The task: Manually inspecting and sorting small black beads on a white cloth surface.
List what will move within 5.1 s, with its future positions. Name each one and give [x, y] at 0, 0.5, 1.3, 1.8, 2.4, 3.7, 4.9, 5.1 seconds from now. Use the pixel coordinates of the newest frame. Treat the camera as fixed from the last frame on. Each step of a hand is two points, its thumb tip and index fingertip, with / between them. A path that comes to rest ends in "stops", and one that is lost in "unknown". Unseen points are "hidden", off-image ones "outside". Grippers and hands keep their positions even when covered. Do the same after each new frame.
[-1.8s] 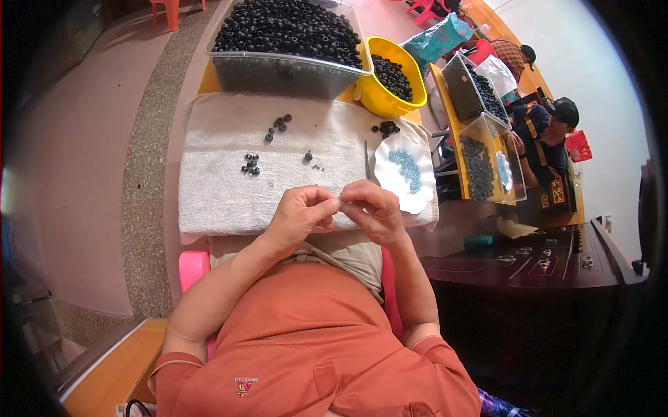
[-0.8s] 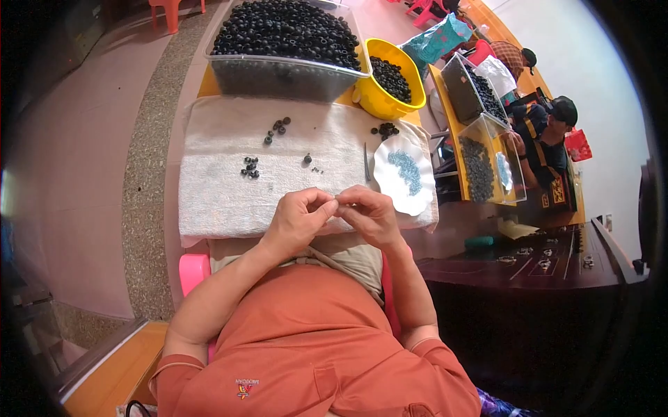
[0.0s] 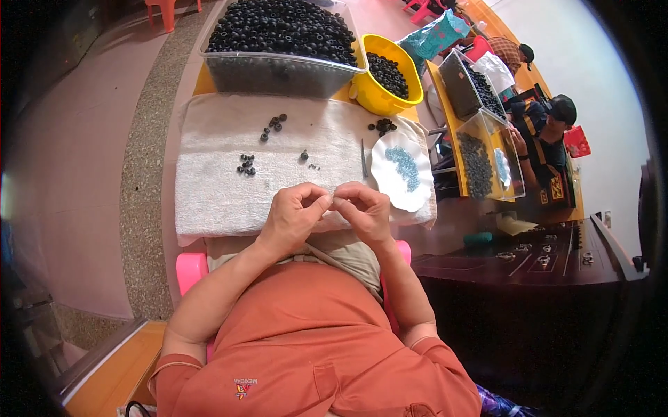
small black bead cap: [331, 199] [331, 198] [332, 197] [336, 198] [334, 203] [328, 191] [344, 197] [344, 196]
left hand: [328, 199]/[329, 202] [329, 199]/[329, 203] [327, 194]/[330, 199] [329, 194]/[328, 197] [329, 199]/[330, 197] [323, 192]/[324, 189] [339, 200]/[340, 195] [339, 198]/[339, 194]
right hand: [337, 201]/[335, 196] [343, 204]/[344, 194] [337, 204]/[332, 191] [338, 202]/[335, 195] [339, 204]/[336, 200] [336, 204]/[332, 188] [265, 159]/[260, 155] [262, 161]/[262, 154]

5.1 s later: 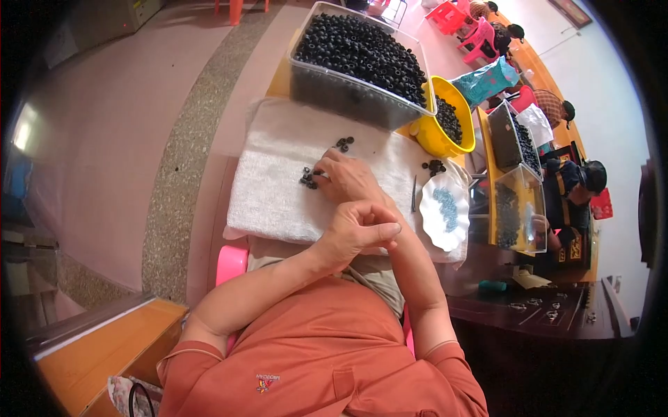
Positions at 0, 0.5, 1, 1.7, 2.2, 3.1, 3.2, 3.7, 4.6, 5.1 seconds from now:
small black bead cap: [400, 226] [399, 226] [393, 219] [388, 215] [382, 207] [375, 207] [378, 208] [379, 210] [373, 206] [371, 205]
small black bead insert: [315, 177] [323, 178] [360, 186] hidden hidden [382, 202] [380, 205] [380, 208] [374, 206] [371, 203]
left hand: [395, 227]/[395, 223] [394, 226]/[393, 223] [388, 219]/[387, 217] [383, 215]/[382, 213] [378, 208]/[377, 206] [372, 205]/[371, 203] [373, 207]/[372, 205] [375, 211]/[374, 207] [369, 206]/[366, 203] [368, 206]/[364, 201]
right hand: [322, 176]/[323, 169] [328, 181]/[331, 177] [364, 189]/[365, 186] [376, 199]/[378, 195] [386, 211]/[383, 200] [388, 203]/[385, 199] [385, 206]/[382, 202] [386, 208]/[379, 205] [371, 216]/[376, 199] [368, 212]/[374, 197]

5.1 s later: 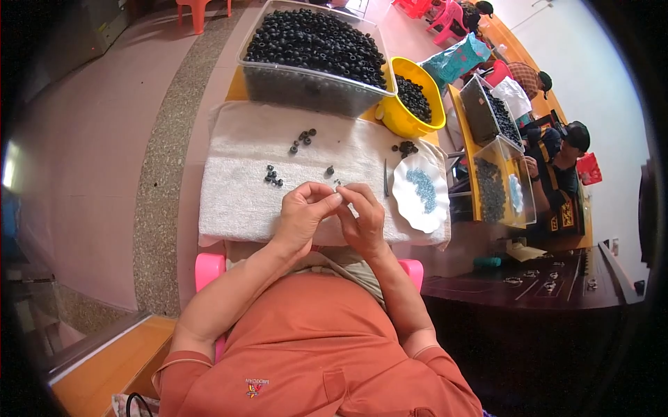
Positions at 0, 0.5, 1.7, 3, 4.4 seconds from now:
small black bead cap: [293, 150] [293, 150] [293, 150] [338, 189] [341, 198]
right hand: [338, 203]/[341, 186] [339, 204]/[345, 190] [314, 160]/[313, 146] [335, 198]/[335, 186] [342, 211]/[341, 198]

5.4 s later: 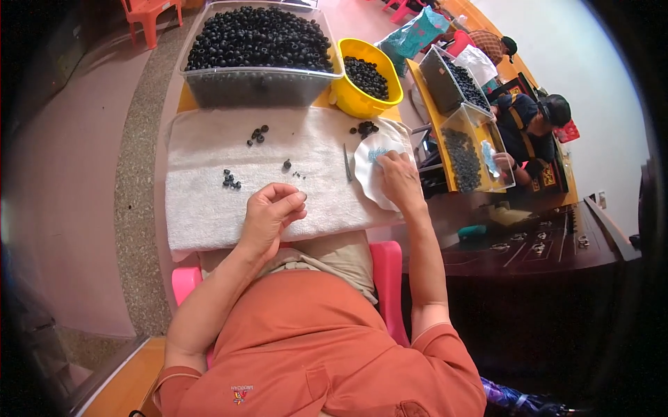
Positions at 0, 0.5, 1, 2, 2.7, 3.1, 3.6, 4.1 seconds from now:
right hand: [384, 169]/[382, 161] [377, 175]/[378, 167] [374, 172]/[375, 167] [375, 175]/[375, 174] [377, 178]/[375, 175] [383, 174]/[378, 167] [376, 178]/[376, 175] [376, 180]/[374, 178]

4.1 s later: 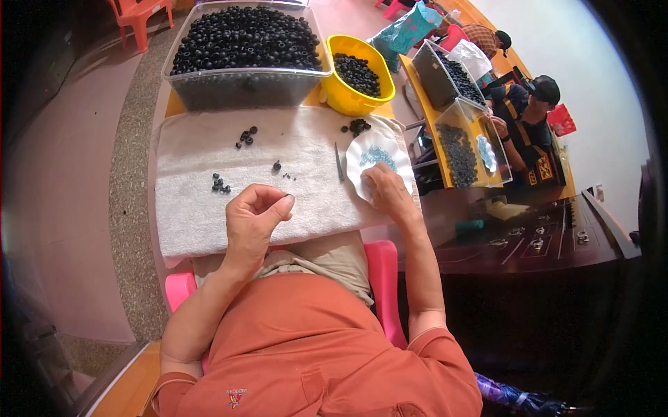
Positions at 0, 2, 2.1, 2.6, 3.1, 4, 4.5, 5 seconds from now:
right hand: [369, 179]/[367, 177] [370, 177]/[366, 176] [371, 176]/[368, 173] [391, 178]/[389, 168] [385, 185]/[384, 179] [384, 185]/[381, 181] [378, 186]/[378, 179] [375, 184]/[374, 183]

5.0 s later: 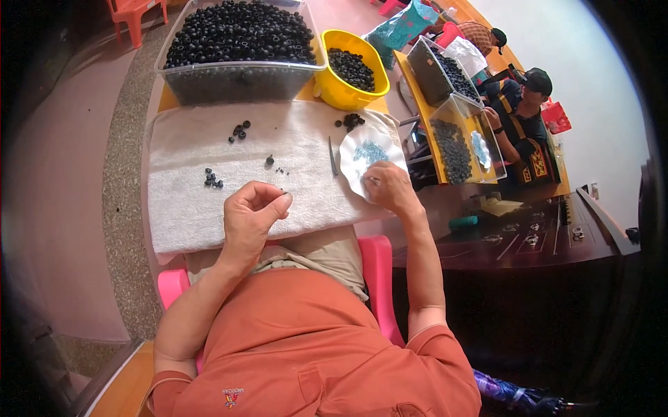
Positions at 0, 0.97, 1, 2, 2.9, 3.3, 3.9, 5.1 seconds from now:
small black bead cap: [288, 195] [289, 195] [289, 195] [288, 196] [289, 192] [291, 189] [304, 199] [285, 185]
small black bead insert: hidden hidden hidden [219, 185] [219, 185] [219, 185] [220, 184] [281, 172]
tiny translucent blue piece: hidden [363, 163] [355, 166] [291, 193] [289, 190] hidden hidden hidden
left hand: [287, 198]/[283, 196] [288, 198]/[284, 197] [288, 198]/[284, 197] [285, 196]/[283, 194] [283, 193]/[281, 192] [285, 193]/[283, 190] [298, 204]/[298, 198] [279, 188]/[277, 183]
right hand: [370, 179]/[368, 178] [368, 177]/[362, 166] [361, 180]/[355, 169] [298, 197]/[293, 191] [299, 199]/[290, 193] [286, 182]/[279, 174] [226, 189]/[228, 181] [287, 176]/[281, 170]

